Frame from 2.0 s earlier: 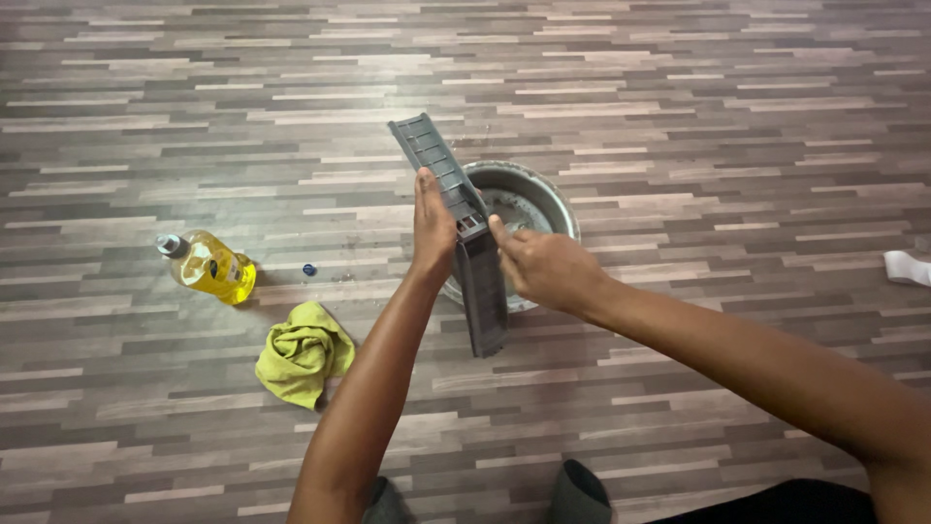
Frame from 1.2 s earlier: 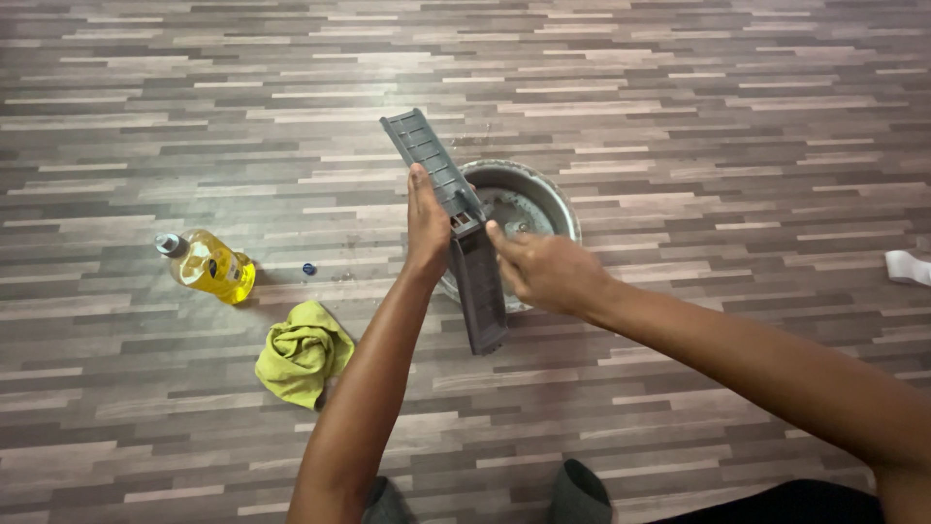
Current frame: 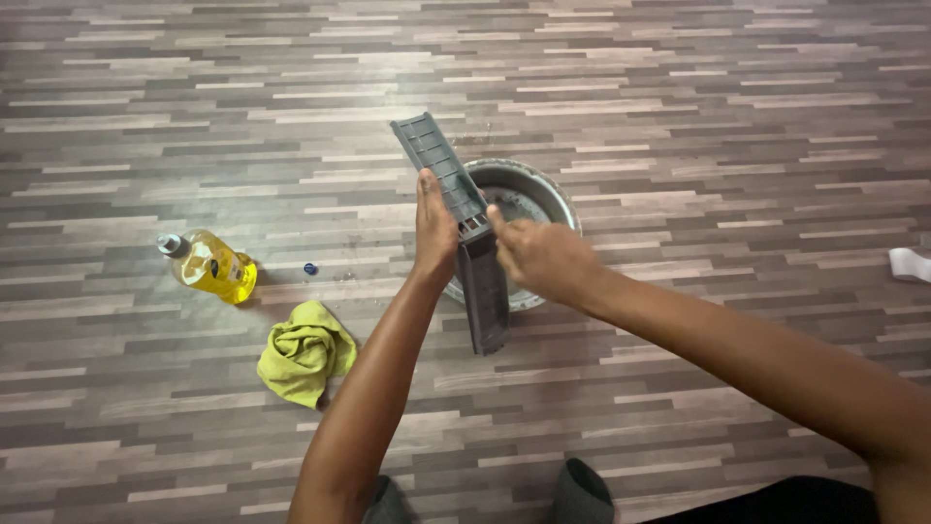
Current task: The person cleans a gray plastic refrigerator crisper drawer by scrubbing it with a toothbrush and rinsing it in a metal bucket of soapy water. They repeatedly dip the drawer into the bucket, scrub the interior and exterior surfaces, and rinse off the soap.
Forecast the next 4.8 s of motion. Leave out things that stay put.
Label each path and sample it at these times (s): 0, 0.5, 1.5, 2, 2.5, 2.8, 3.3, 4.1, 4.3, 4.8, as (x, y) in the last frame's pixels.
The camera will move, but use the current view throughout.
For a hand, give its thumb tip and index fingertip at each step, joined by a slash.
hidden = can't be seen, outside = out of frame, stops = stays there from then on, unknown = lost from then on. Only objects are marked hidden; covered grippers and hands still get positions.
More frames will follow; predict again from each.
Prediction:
gray hinged plastic drawer: (471, 227) (477, 232) (484, 239) (488, 242) (498, 249) (499, 249) (475, 235) (444, 212) stops
red and black toothbrush: (493, 214) (489, 202) (485, 183) (482, 171) (487, 162) (482, 162) (518, 157) (520, 230) (526, 218) (530, 205)
left hand: (424, 175)/(457, 179) (431, 178)/(441, 173) (442, 183)/(449, 174) (449, 191)/(461, 183) (457, 189)/(462, 181) (459, 186)/(469, 178) (421, 178)/(469, 183) (376, 181)/(422, 168) (366, 184)/(392, 167) (368, 178)/(387, 164)
right hand: (506, 251)/(491, 212) (499, 237)/(488, 201) (497, 220)/(489, 181) (491, 205)/(484, 165) (492, 193)/(489, 155) (488, 194)/(483, 158) (522, 175)/(515, 141) (510, 266)/(516, 255) (512, 257)/(523, 240) (517, 239)/(533, 228)

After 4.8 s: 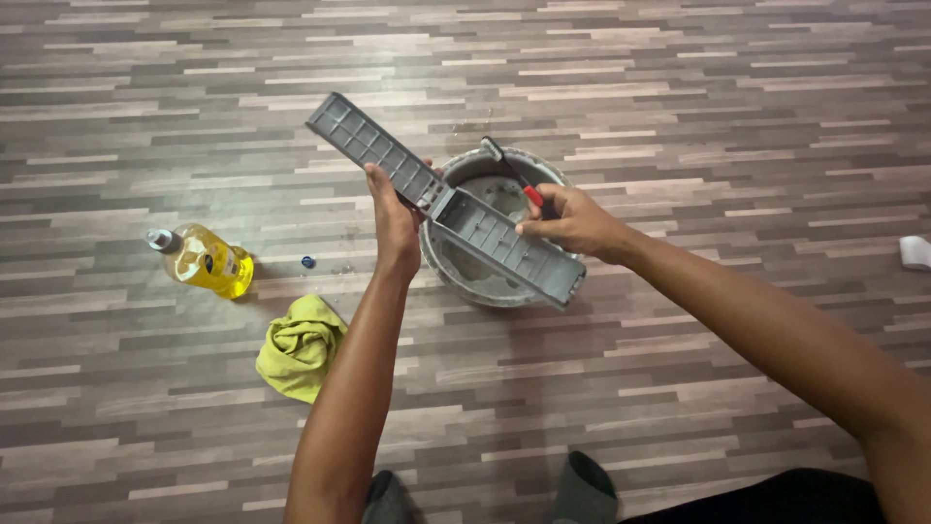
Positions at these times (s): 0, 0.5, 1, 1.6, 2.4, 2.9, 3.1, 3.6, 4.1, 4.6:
gray hinged plastic drawer: (441, 201) (447, 182) (396, 159) (295, 165) (303, 204) (319, 188) (343, 176) (425, 165) (423, 163) (447, 161)
red and black toothbrush: (532, 195) (529, 186) (485, 162) (361, 210) (371, 253) (367, 265) (364, 273) stops
left hand: (367, 168)/(386, 153) (441, 180)/(437, 154) (382, 150)/(372, 138) (268, 138)/(271, 143) (284, 187)/(284, 194) (295, 170)/(297, 181) (319, 160)/(320, 171) (405, 147)/(400, 157) (402, 146)/(392, 155) (428, 147)/(417, 154)
right hand: (519, 230)/(535, 218) (520, 219)/(523, 205) (494, 172)/(486, 184) (381, 226)/(386, 223) (385, 271)/(396, 260) (382, 200)/(380, 192) (444, 178)/(451, 179) (517, 265)/(524, 265) (498, 185)/(504, 207) (496, 171)/(496, 182)

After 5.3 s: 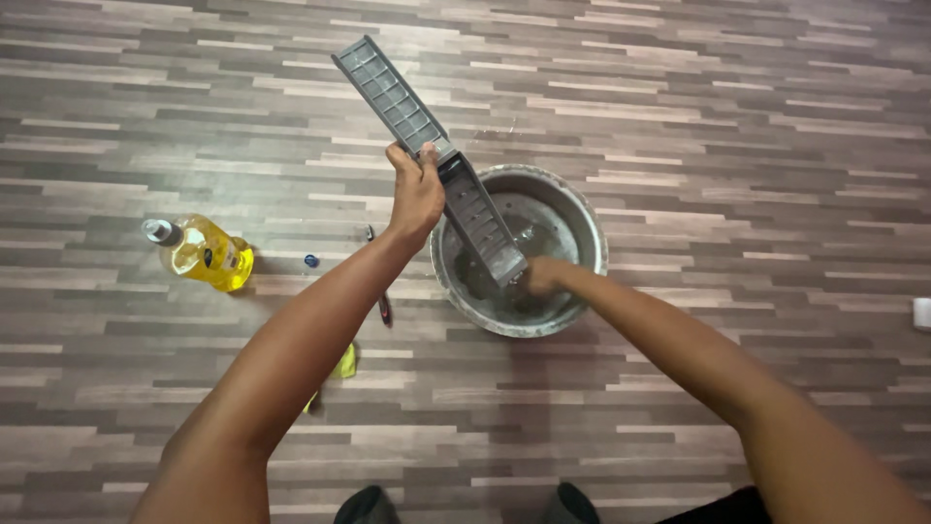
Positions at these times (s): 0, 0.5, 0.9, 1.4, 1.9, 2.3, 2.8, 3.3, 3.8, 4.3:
gray hinged plastic drawer: (449, 160) (464, 166) (461, 158) (451, 156) (459, 158) (471, 156) (469, 154) (455, 174) (458, 163) (463, 186)
left hand: (428, 146)/(418, 150) (443, 151)/(431, 157) (441, 145)/(427, 146) (431, 142)/(418, 141) (438, 144)/(424, 142) (452, 142)/(440, 140) (449, 140)/(438, 148) (436, 155)/(425, 158) (431, 161)/(419, 165) (440, 206)/(415, 258)
right hand: (522, 288)/(522, 284) (499, 183)/(487, 194) (523, 202)/(524, 207) (531, 299)/(533, 293) (506, 196)/(503, 218) (507, 190)/(512, 176) (514, 219)/(517, 206) (509, 227)/(508, 199) (527, 201)/(522, 181) (562, 158)/(527, 148)

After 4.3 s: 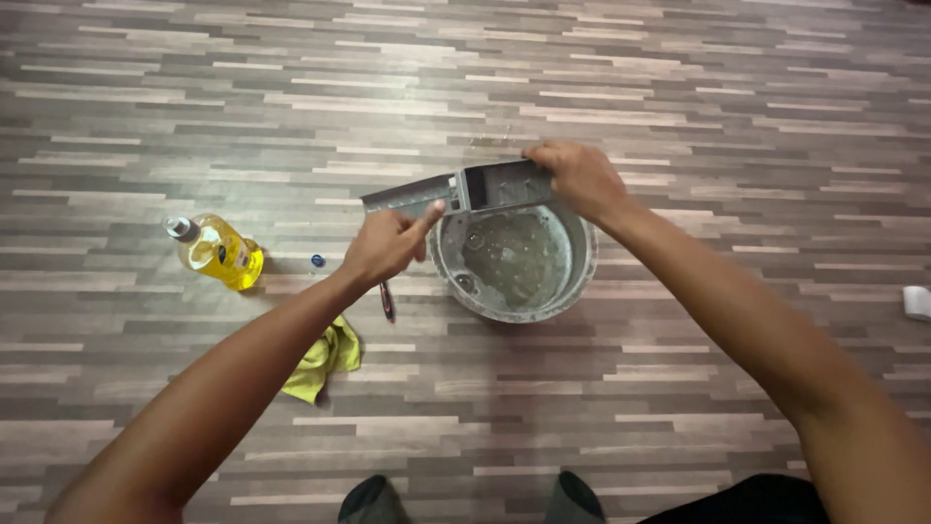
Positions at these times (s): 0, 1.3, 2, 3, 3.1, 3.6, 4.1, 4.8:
left hand: (441, 207)/(418, 258) (419, 144)/(438, 155) (438, 168)/(435, 174) (431, 158)/(432, 163) (428, 159)/(428, 162) (428, 160)/(424, 160) (434, 158)/(429, 152) (425, 157)/(420, 150)
right hand: (555, 162)/(522, 154) (519, 296)/(523, 287) (511, 187)/(510, 212) (527, 295)/(533, 295) (521, 301)/(526, 299) (508, 198)/(506, 223) (518, 191)/(515, 204) (524, 288)/(533, 299)

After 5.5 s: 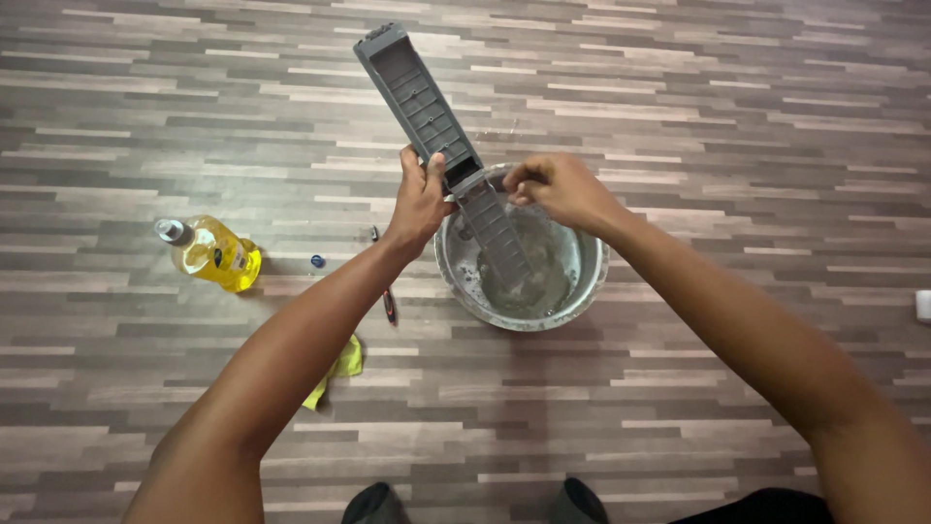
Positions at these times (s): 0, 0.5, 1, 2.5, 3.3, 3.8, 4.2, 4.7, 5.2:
gray hinged plastic drawer: (465, 179) (480, 176) (480, 177) (511, 221) (497, 206) (494, 215) (503, 210) (512, 238) (513, 255)
left hand: (439, 155)/(432, 146) (455, 155)/(451, 141) (453, 159)/(446, 147) (478, 192)/(472, 157) (479, 182)/(498, 191) (480, 194)/(490, 201) (485, 216)/(482, 213) (482, 263)/(482, 245) (481, 277)/(483, 264)
right hand: (518, 188)/(507, 187) (513, 216)/(509, 198) (518, 217)/(513, 205) (530, 190)/(524, 172) (524, 184)/(515, 182) (515, 188)/(506, 191) (514, 250)/(511, 196) (540, 255)/(541, 228) (538, 267)/(536, 250)

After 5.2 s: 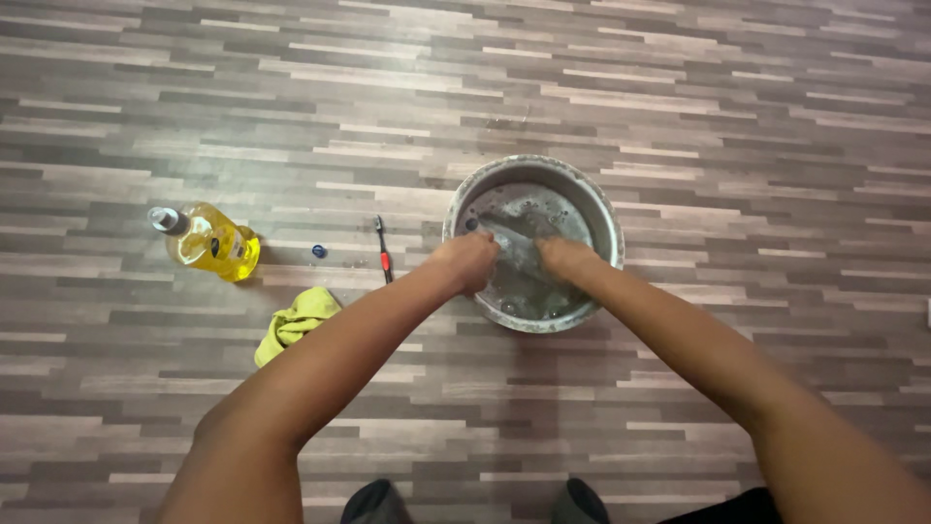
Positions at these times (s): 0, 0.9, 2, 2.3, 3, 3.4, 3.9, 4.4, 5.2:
gray hinged plastic drawer: (516, 249) (513, 229) (536, 205) (534, 219) (506, 229) (508, 236) (508, 243) (502, 219) (494, 214)
left hand: (484, 271)/(486, 257) (481, 243)/(490, 207) (493, 197)/(489, 180) (517, 184)/(510, 171) (479, 219)/(465, 200) (489, 250)/(486, 228) (490, 263)/(488, 237) (452, 278)/(455, 249) (497, 243)/(481, 195)
right hand: (541, 260)/(539, 243) (551, 224)/(543, 215) (576, 220)/(570, 192) (563, 246)/(555, 219) (530, 273)/(527, 215) (532, 273)/(515, 222) (515, 274)/(513, 228) (513, 229)/(521, 229) (505, 179)/(510, 213)

